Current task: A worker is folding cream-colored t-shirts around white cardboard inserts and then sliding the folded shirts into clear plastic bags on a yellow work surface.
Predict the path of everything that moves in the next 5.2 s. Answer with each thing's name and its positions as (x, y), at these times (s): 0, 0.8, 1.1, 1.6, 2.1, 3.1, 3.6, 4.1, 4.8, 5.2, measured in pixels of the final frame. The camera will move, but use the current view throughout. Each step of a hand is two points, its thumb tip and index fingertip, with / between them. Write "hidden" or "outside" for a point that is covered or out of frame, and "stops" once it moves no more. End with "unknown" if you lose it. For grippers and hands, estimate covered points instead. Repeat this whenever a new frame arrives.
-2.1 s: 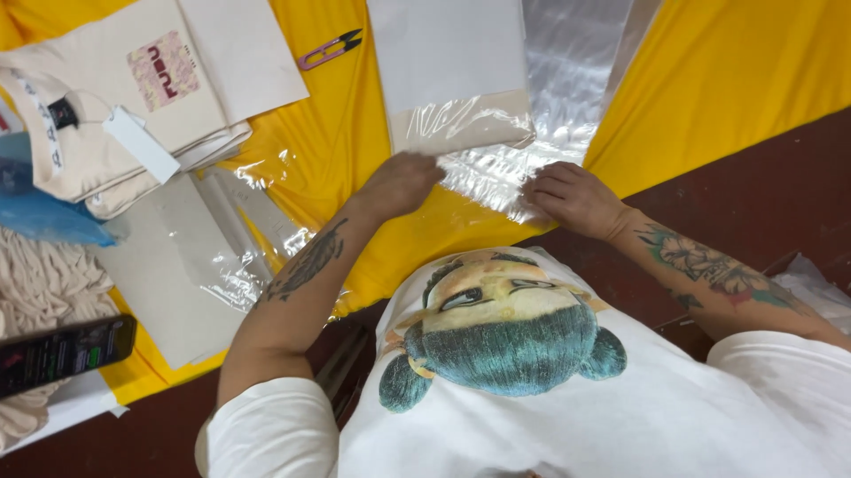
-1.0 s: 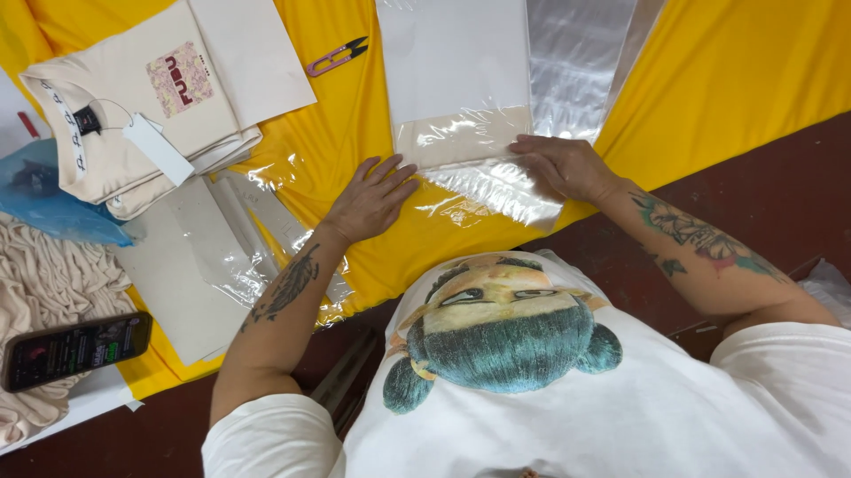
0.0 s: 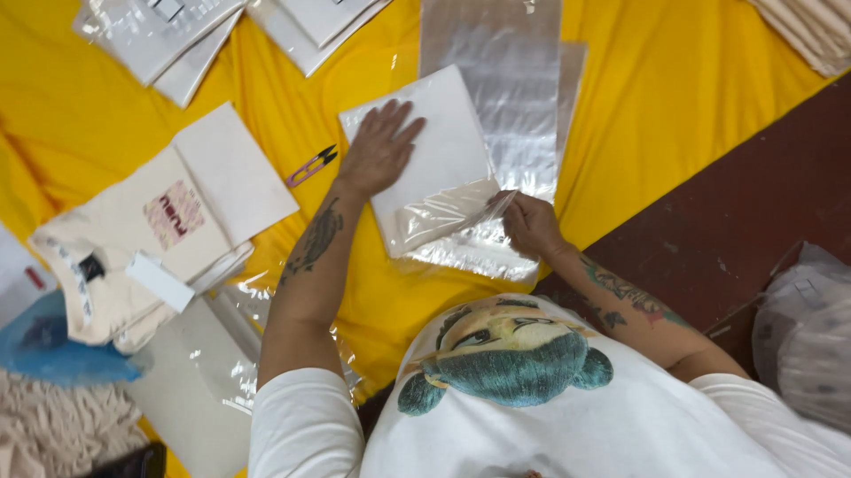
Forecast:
cream t-shirt packed in clear bag: (420, 162) (414, 178) (413, 175) (416, 176) (419, 167) (418, 165) (418, 157) (438, 186) (443, 222) (447, 227)
left hand: (412, 144)/(424, 122) (410, 292)/(428, 269) (424, 277)/(423, 263) (384, 234)/(379, 215) (368, 216)/(371, 213) (357, 214)/(355, 201) (367, 234)/(365, 205) (340, 199)/(343, 198) (399, 199)/(388, 173) (412, 259)/(395, 244)
right hand: (508, 201)/(494, 200) (493, 200)/(490, 204) (491, 198)/(490, 209) (499, 182)/(493, 187) (497, 173)/(496, 179) (493, 168)/(495, 163) (486, 200)/(465, 178) (458, 72)/(463, 49) (458, 187)/(458, 153) (481, 196)/(479, 167)

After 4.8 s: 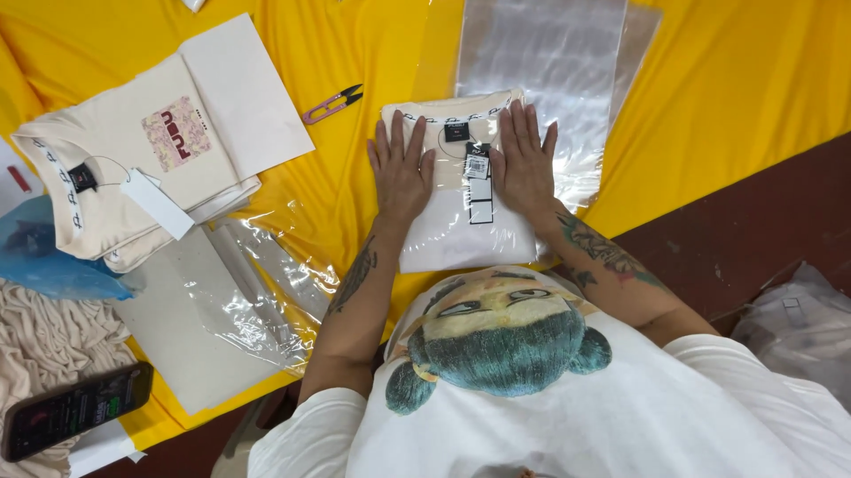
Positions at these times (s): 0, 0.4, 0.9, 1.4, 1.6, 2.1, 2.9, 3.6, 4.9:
cream t-shirt packed in clear bag: (463, 183) (468, 188) (465, 182) (476, 188) (476, 186) outside outside stops
folded cream t-shirt with white insert: (157, 143) (157, 143) (157, 143) (157, 143) (157, 143) (157, 143) (147, 151) (99, 168) (368, 214)
left hand: (427, 151)/(419, 120) (432, 219)/(414, 200) (388, 121)/(358, 108) (425, 179)/(414, 149) (429, 200)/(403, 178) (260, 12)/outside (104, 193)/(75, 195) (65, 206)/(60, 209) (374, 235)/(383, 223)
right hand: (492, 149)/(499, 110) (518, 162)/(521, 130) (502, 161)/(511, 125) (506, 133)/(518, 112) (519, 139)/(527, 151) (498, 170)/(501, 142) (290, 95)/(275, 96) (152, 158)/(188, 129) (444, 238)/(424, 203)

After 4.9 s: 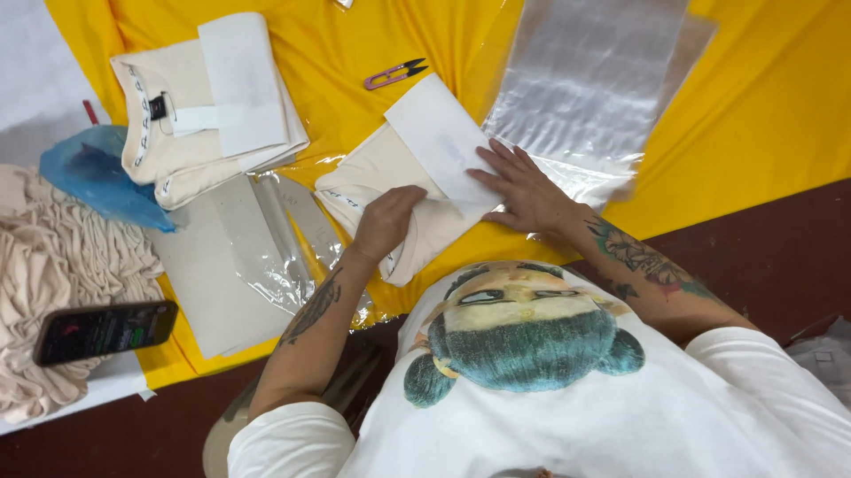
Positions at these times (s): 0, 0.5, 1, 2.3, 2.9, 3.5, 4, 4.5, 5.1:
folded cream t-shirt with white insert: (412, 179) (421, 180) (423, 177) (423, 177) (423, 177) (423, 177) (421, 189) (435, 195) (464, 166)
clear plastic bag: (578, 86) (579, 110) (569, 138) (638, 121) (621, 129) (613, 119) (577, 92) (559, 69) (590, 47)
left hand: (414, 203)/(424, 192) (464, 126)/(466, 115) (550, 145)/(546, 133) (577, 128)/(584, 147) (558, 113)/(559, 120) (520, 122)/(525, 107) (455, 89)/(443, 68) (442, 124)/(436, 105) (458, 92)/(450, 53)
right hand: (483, 215)/(468, 176) (552, 161)/(562, 137) (638, 97)/(635, 102) (599, 104)/(586, 116) (592, 121)/(584, 134) (546, 159)/(557, 135) (513, 152)/(490, 121) (483, 104)/(467, 87) (541, 118)/(518, 85)

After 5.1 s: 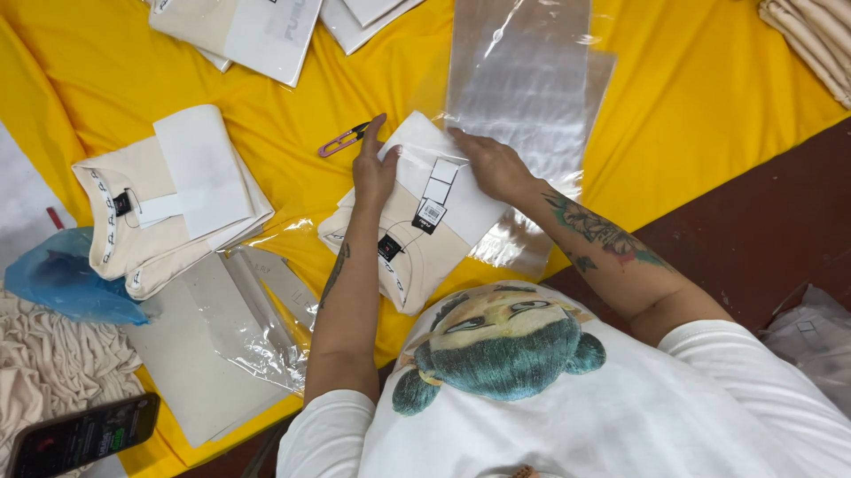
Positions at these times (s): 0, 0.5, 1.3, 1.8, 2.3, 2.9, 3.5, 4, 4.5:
folded cream t-shirt with white insert: (415, 212) (441, 230) (463, 196) (475, 208) (478, 207) (470, 208) (471, 211) (466, 209) (455, 188)
clear plastic bag: (503, 93) (512, 98) (491, 72) (488, 105) (492, 117) (490, 120) (489, 113) (469, 157) (457, 167)
left hand: (398, 147)/(384, 115) (447, 153)/(443, 105) (404, 145)/(405, 136) (430, 165)/(431, 155) (520, 141)/(530, 125) (529, 164)/(543, 147) (422, 162)/(429, 154) (412, 227)/(413, 219) (423, 258)/(428, 237)
right hand: (476, 158)/(449, 133) (481, 151)/(449, 141) (540, 145)/(534, 141) (542, 181)/(539, 178) (542, 149)/(551, 135) (524, 151)/(523, 140) (517, 164)/(515, 164) (515, 210)/(518, 211) (498, 192)/(501, 189)

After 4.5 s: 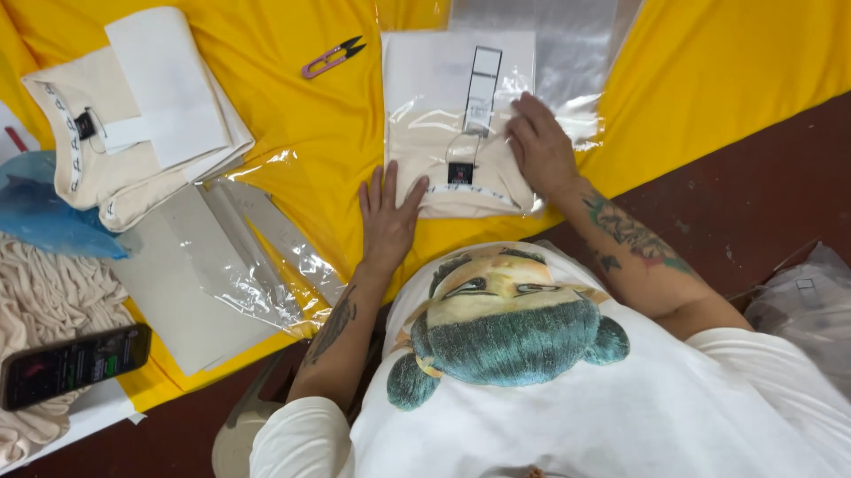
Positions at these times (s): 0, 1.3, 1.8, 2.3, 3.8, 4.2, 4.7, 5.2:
folded cream t-shirt with white insert: (459, 125) (456, 114) (480, 58) (462, 59) (487, 61) (487, 61) outside (464, 44)
clear plastic bag: (463, 100) (475, 84) (484, 58) (462, 67) (479, 77) (479, 77) (487, 23) (462, 68)
left hand: (419, 204)/(425, 181) (435, 171)/(435, 160) (445, 109)/(466, 131) (399, 84)/(402, 93) (459, 99)/(430, 95) (436, 91)/(434, 92) (502, 106)/(506, 58) (406, 168)/(408, 152)
right hand: (508, 131)/(512, 128) (447, 146)/(441, 147) (420, 179)/(418, 178) (419, 203)/(424, 189) (469, 202)/(467, 196) (497, 157)/(514, 129) (454, 169)/(453, 163) (481, 169)/(476, 114)

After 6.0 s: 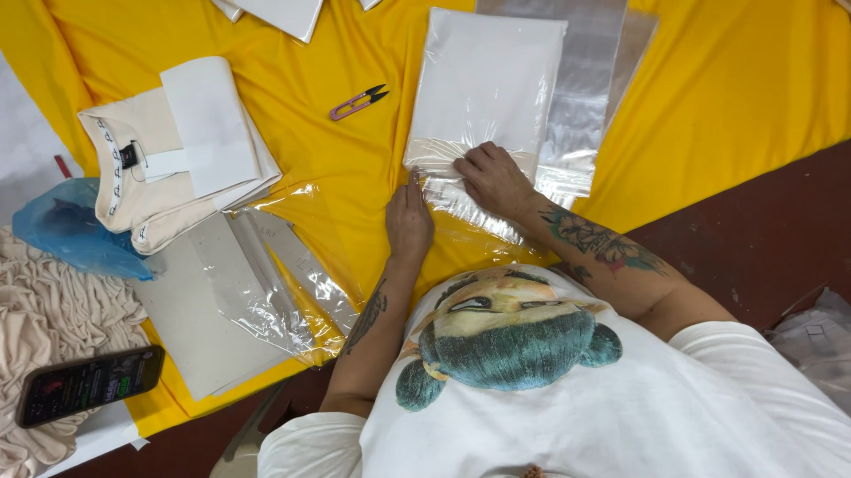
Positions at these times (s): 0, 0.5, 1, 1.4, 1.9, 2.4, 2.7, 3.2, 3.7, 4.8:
folded cream t-shirt with white insert: (485, 96) (511, 110) (514, 107) (495, 135) (488, 141) (495, 149) (487, 146) (432, 152) (432, 152) (466, 108)
clear plastic bag: (481, 117) (500, 129) (500, 123) (487, 143) (482, 153) (489, 164) (485, 163) (500, 137) (473, 118) (486, 133)
left hand: (418, 191)/(416, 173) (415, 191)/(413, 179) (406, 179)/(411, 165) (434, 199)/(431, 172) (421, 199)/(406, 178) (403, 192)/(396, 182) (404, 182)/(397, 179) (415, 221)/(418, 213) (433, 213)/(443, 208) (433, 227)/(433, 223)
right hand: (463, 178)/(454, 165) (480, 203)/(475, 197) (470, 197)/(469, 170) (437, 201)/(446, 197) (439, 194)/(437, 152) (447, 228)/(445, 174) (445, 227)/(441, 172) (467, 216)/(451, 179) (518, 244)/(504, 216) (475, 188)/(473, 145)

